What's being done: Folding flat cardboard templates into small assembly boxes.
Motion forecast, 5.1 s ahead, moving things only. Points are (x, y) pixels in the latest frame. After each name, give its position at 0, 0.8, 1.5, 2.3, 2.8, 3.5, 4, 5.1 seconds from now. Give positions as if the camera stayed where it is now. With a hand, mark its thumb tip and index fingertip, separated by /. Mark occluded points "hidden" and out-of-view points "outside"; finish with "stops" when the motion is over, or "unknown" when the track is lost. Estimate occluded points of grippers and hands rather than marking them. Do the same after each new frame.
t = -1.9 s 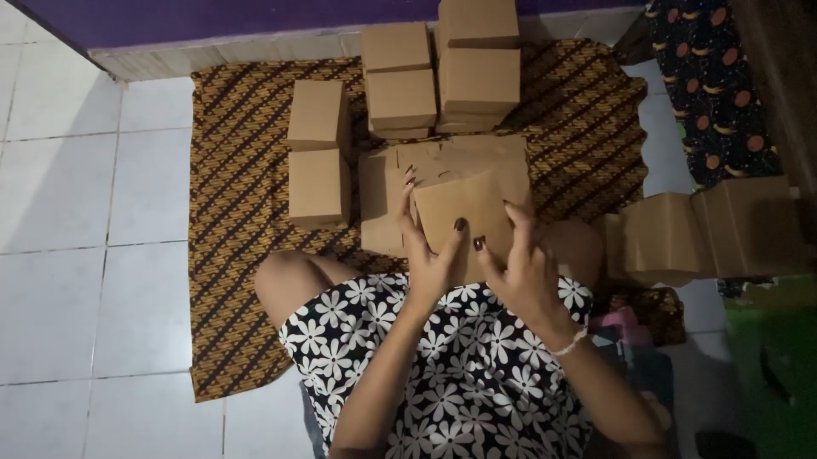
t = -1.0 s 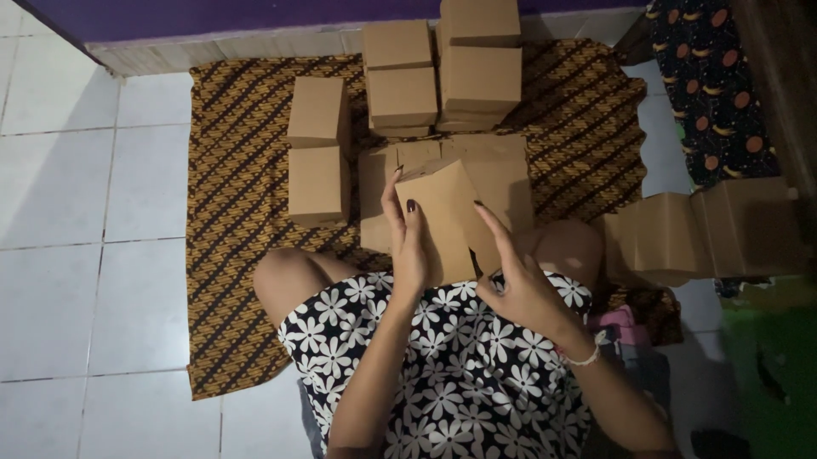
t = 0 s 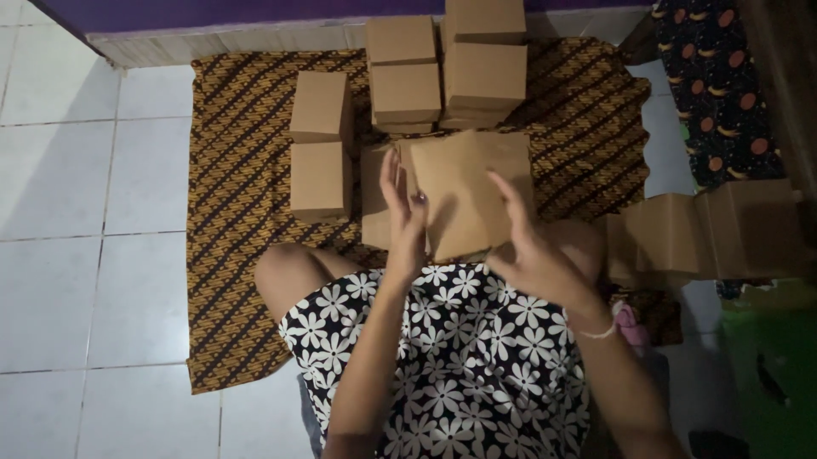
folded brown cardboard box: (457, 194) (461, 182) (454, 204) (423, 216) (415, 215) (390, 45) (401, 40) (401, 26)
left hand: (421, 191)/(387, 148) (480, 235)/(460, 177) (427, 292)/(421, 195) (396, 233)/(366, 205) (393, 238)/(358, 213) (309, 257)/(284, 255) (310, 258)/(297, 256) (308, 256)/(291, 250)
right hand: (494, 256)/(490, 171) (498, 237)/(491, 149) (454, 268)/(482, 182) (446, 265)/(421, 260) (470, 246)/(446, 239) (429, 66)/(428, 70) (439, 52)/(433, 66) (480, 143)/(515, 127)

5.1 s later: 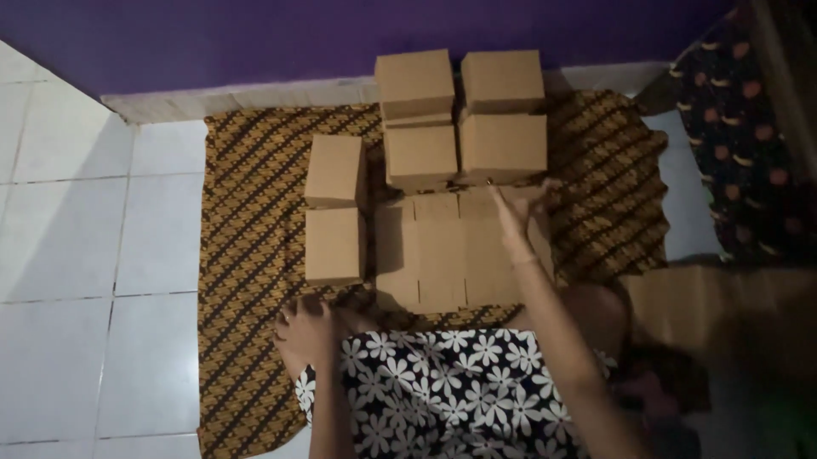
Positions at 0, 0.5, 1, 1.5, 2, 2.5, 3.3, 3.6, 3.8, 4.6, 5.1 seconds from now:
die-cut cardboard box template: (461, 251) (461, 251) (461, 251) (465, 246) (488, 277) (539, 341) outside outside (507, 447) (505, 425) (505, 421)
left hand: (323, 305)/(305, 299) (324, 306)/(307, 301) (321, 303)/(303, 300) (317, 302)/(302, 298) (318, 307)/(299, 299) (486, 396)/(446, 298) (441, 392)/(484, 371) (446, 361)/(439, 331) (459, 386)/(437, 369) (467, 348)/(478, 330) (476, 348)/(483, 326)
right hand: (496, 192)/(531, 175) (482, 167)/(526, 172) (517, 254)/(533, 257) (512, 249)/(549, 235) (545, 264)/(550, 246) (486, 388)/(482, 358) (509, 330)/(501, 313) (517, 319)/(514, 317) (524, 318)/(521, 325) (511, 335)/(519, 336) (503, 332)/(510, 335)

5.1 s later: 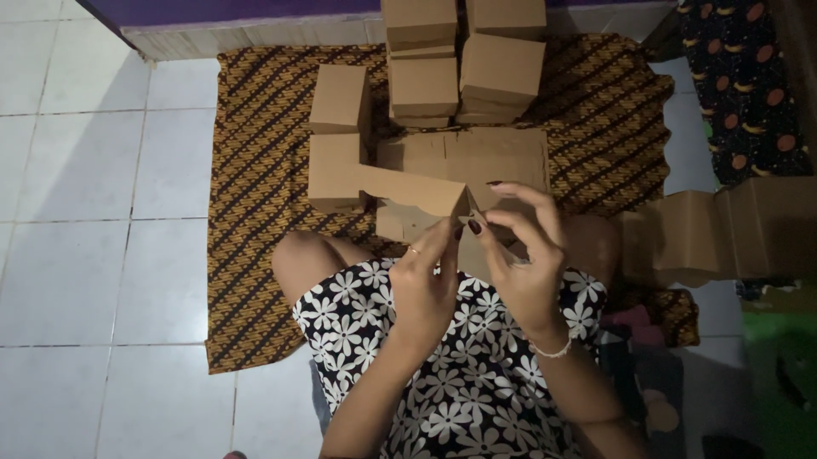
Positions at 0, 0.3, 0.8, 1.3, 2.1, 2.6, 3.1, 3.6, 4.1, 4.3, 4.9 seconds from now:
die-cut cardboard box template: (447, 210) (447, 211) (448, 211) (445, 210) (473, 250) (493, 244) (446, 235) (457, 239) stops
left hand: (451, 236)/(457, 211) (452, 239)/(454, 216) (449, 242)/(448, 212) (449, 248)/(447, 214) (500, 277)/(507, 269) (511, 278)/(514, 261) (464, 238)/(466, 275) (504, 274)/(503, 293) (483, 246)/(490, 270) (488, 253)/(491, 271) (486, 245)/(502, 259)
right hand: (476, 218)/(482, 219) (475, 221)/(482, 220) (478, 225)/(479, 226) (465, 241)/(452, 219) (482, 250)/(515, 170) (525, 226)/(556, 145) (481, 287)/(507, 238) (501, 232)/(504, 224) (510, 228)/(512, 230) (511, 227)/(514, 229) (508, 235)/(511, 237)

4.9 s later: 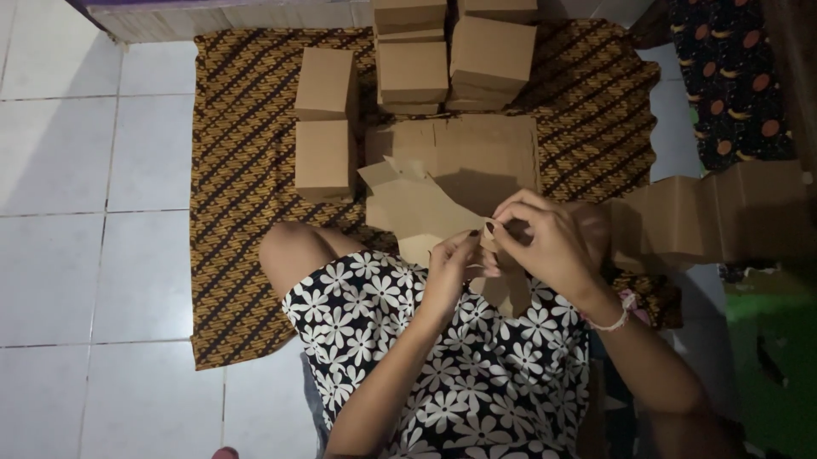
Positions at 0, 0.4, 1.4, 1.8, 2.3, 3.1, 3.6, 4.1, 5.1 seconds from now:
die-cut cardboard box template: (447, 229) (450, 231) (454, 232) (457, 241) (451, 217) (448, 207) (454, 214) (453, 238) (426, 224)
left hand: (476, 236)/(492, 250) (482, 248)/(498, 251) (488, 249)/(501, 256) (481, 245)/(490, 255) (484, 242)/(491, 244) (484, 238)/(483, 263) (508, 266)/(498, 280) (513, 280)/(505, 284) (433, 237)/(450, 267)
right hand: (498, 227)/(501, 228) (501, 225)/(505, 228) (503, 234)/(511, 237) (500, 240)/(500, 247) (487, 249)/(491, 248) (483, 269)/(482, 268) (503, 233)/(513, 199) (496, 249)/(496, 191) (508, 232)/(487, 221)

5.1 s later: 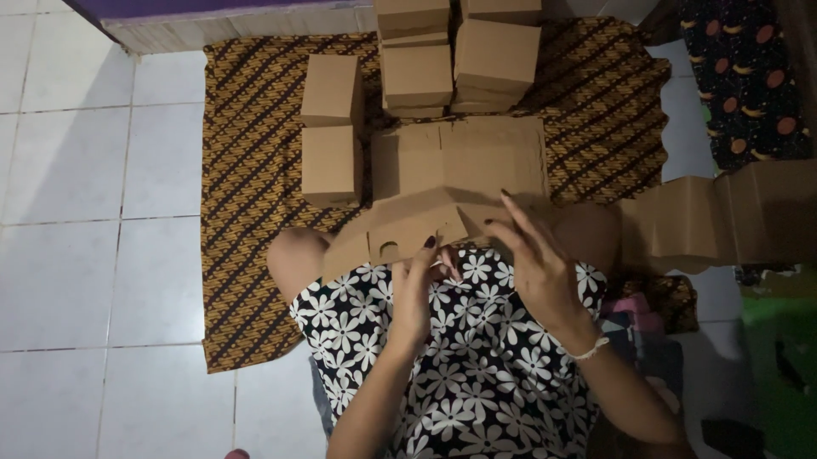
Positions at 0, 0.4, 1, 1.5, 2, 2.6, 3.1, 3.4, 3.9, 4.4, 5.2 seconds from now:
die-cut cardboard box template: (428, 227) (414, 230) (451, 240) (453, 215) (453, 215) (456, 224) (457, 223) (457, 223) (458, 222) (458, 223) (448, 213)
left hand: (434, 239)/(452, 270) (452, 235)/(458, 280) (481, 261)/(467, 271) (511, 264)/(489, 262) (469, 227)/(470, 232) (468, 227)/(469, 245) (468, 222)/(464, 249) (471, 222)/(466, 247) (461, 225)/(460, 246) (459, 221)/(467, 233) (465, 225)/(455, 214)
right hand: (511, 234)/(489, 222) (482, 250)/(484, 221) (485, 221)/(487, 224) (486, 213)/(488, 215) (504, 201)/(499, 197) (492, 216)/(491, 214) (489, 220)/(492, 218) (487, 220)/(490, 221) (488, 222)/(489, 221) (489, 218)/(487, 217) (492, 228)/(476, 215)

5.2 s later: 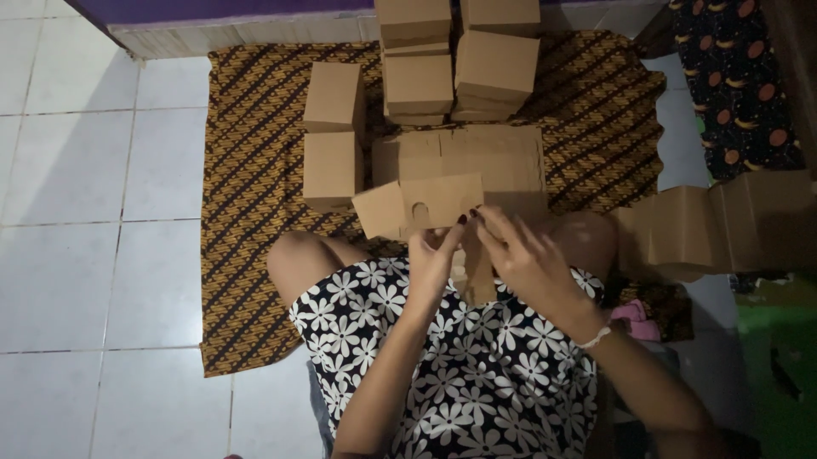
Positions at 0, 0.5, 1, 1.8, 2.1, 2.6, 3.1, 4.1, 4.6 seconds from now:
die-cut cardboard box template: (447, 217) (452, 234) (462, 258) (417, 224) (419, 240) (407, 220) (408, 231) stops
left hand: (463, 229)/(454, 218) (434, 211)/(419, 234) (389, 223)/(406, 230) (418, 243)/(427, 229) (446, 242)/(456, 219) (429, 215)/(411, 206) (452, 230)/(425, 228) (460, 253)/(451, 219) (468, 248)/(451, 227)
right hand: (491, 231)/(474, 219) (538, 224)/(518, 189) (538, 258)/(537, 242) (514, 202)/(529, 234) (507, 205)/(519, 198) (496, 212)/(504, 211) (503, 208)/(507, 201) (481, 213)/(486, 214) (482, 214)/(485, 215)

